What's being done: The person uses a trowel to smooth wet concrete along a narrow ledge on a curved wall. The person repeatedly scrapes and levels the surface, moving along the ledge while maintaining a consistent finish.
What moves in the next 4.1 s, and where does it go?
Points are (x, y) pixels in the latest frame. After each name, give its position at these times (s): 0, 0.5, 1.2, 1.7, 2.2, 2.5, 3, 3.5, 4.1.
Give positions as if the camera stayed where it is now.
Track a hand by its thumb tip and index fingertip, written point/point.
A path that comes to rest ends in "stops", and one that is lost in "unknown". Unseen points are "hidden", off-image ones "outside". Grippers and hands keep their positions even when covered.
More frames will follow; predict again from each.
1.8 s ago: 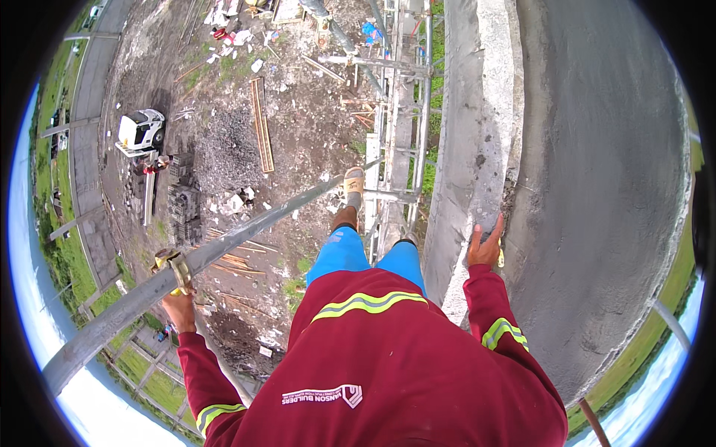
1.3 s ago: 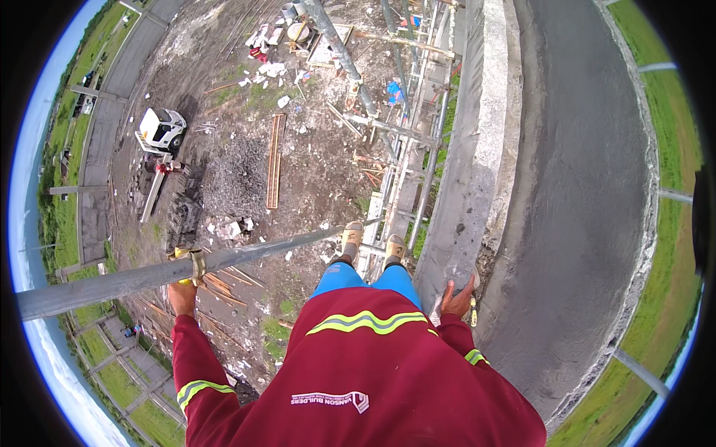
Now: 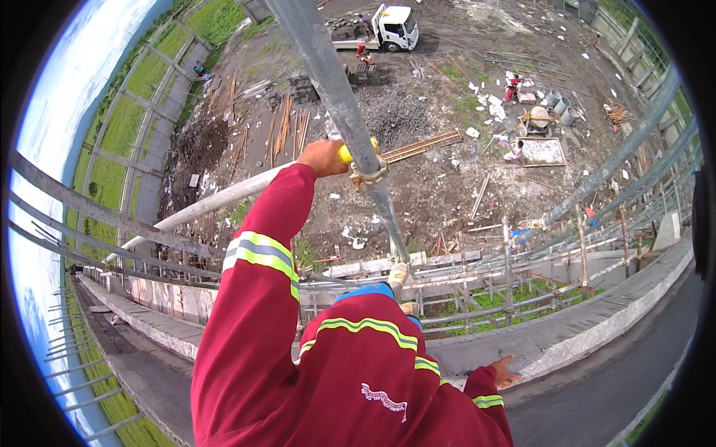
left hand: (348, 169)/(338, 156) (348, 168)/(344, 152) (339, 160)/(332, 149) (333, 152)/(328, 144) (335, 153)/(329, 145) (334, 151)/(328, 144) (336, 154)/(330, 145) stops

